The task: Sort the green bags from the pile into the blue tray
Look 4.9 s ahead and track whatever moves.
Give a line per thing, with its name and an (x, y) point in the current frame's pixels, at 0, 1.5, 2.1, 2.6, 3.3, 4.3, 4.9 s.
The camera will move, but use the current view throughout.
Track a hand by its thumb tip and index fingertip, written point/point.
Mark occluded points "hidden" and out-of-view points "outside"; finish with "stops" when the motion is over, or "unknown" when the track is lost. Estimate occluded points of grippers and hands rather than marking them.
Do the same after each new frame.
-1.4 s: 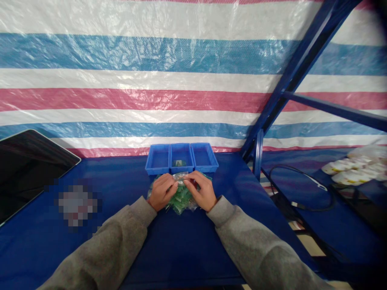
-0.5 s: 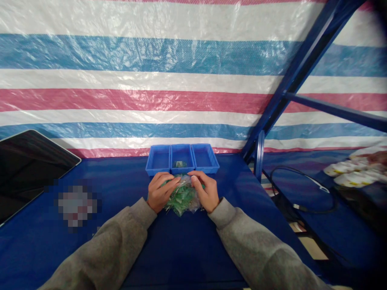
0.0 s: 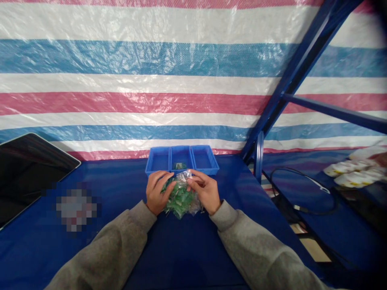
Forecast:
left hand: (173, 184)/(173, 176) (171, 185)/(174, 179) (171, 185)/(176, 182) (172, 186)/(176, 183) (173, 186)/(177, 184) (178, 185)/(179, 178) (178, 186)/(181, 183)
right hand: (188, 181)/(188, 173) (188, 181)/(188, 184) (205, 168)/(202, 169) (192, 184)/(191, 183) (189, 182)/(188, 184) (193, 179)/(192, 179) (189, 183)/(186, 181)

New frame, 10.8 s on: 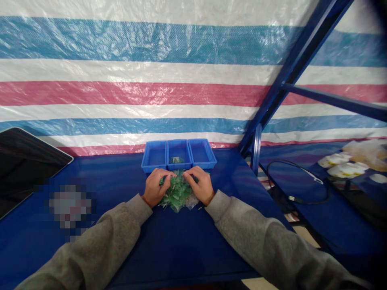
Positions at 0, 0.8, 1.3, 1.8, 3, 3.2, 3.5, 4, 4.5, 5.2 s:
left hand: (170, 177)/(173, 177) (172, 177)/(175, 175) (174, 178)/(175, 176) (175, 177)/(177, 174) (173, 177)/(175, 174) (173, 177)/(175, 174) (172, 176)/(174, 174) (156, 162)/(154, 160) (159, 163)/(158, 160) (177, 179)/(177, 175)

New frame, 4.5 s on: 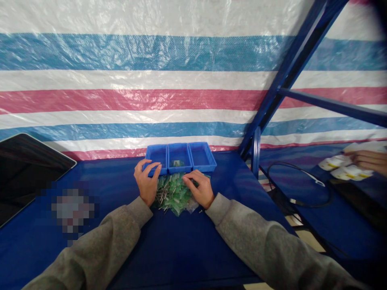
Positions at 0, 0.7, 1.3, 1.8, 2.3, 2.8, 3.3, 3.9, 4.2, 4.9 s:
left hand: (160, 167)/(159, 164) (178, 183)/(178, 178) (177, 183)/(179, 181) (169, 178)/(171, 177) (175, 181)/(173, 172) (175, 182)/(176, 172) stops

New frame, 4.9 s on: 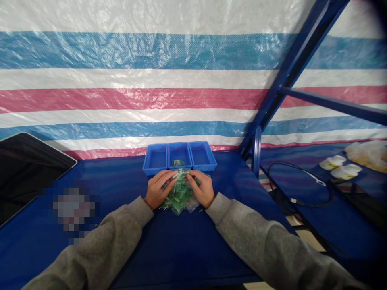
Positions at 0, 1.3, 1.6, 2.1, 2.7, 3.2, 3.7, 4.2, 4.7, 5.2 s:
left hand: (175, 181)/(177, 173) (176, 183)/(180, 173) (174, 182)/(180, 174) (173, 180)/(177, 175) (173, 179)/(176, 176) (172, 180)/(175, 180) (172, 179)/(176, 176) (173, 180)/(174, 172) (177, 182)/(176, 181) (176, 182)/(174, 182)
right hand: (190, 177)/(185, 176) (189, 176)/(190, 183) (196, 175)/(189, 181) (189, 178)/(184, 174) (187, 180)/(183, 177) stops

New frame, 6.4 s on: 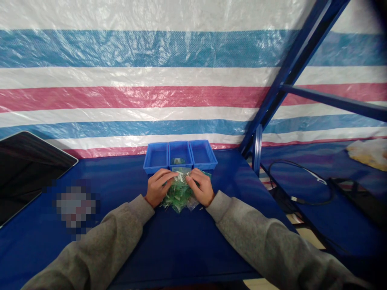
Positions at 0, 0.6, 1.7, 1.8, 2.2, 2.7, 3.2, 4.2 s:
right hand: (188, 178)/(192, 188) (186, 183)/(184, 171) (185, 179)/(184, 178) (186, 179)/(185, 179) (187, 179)/(186, 181) (187, 180)/(184, 180) stops

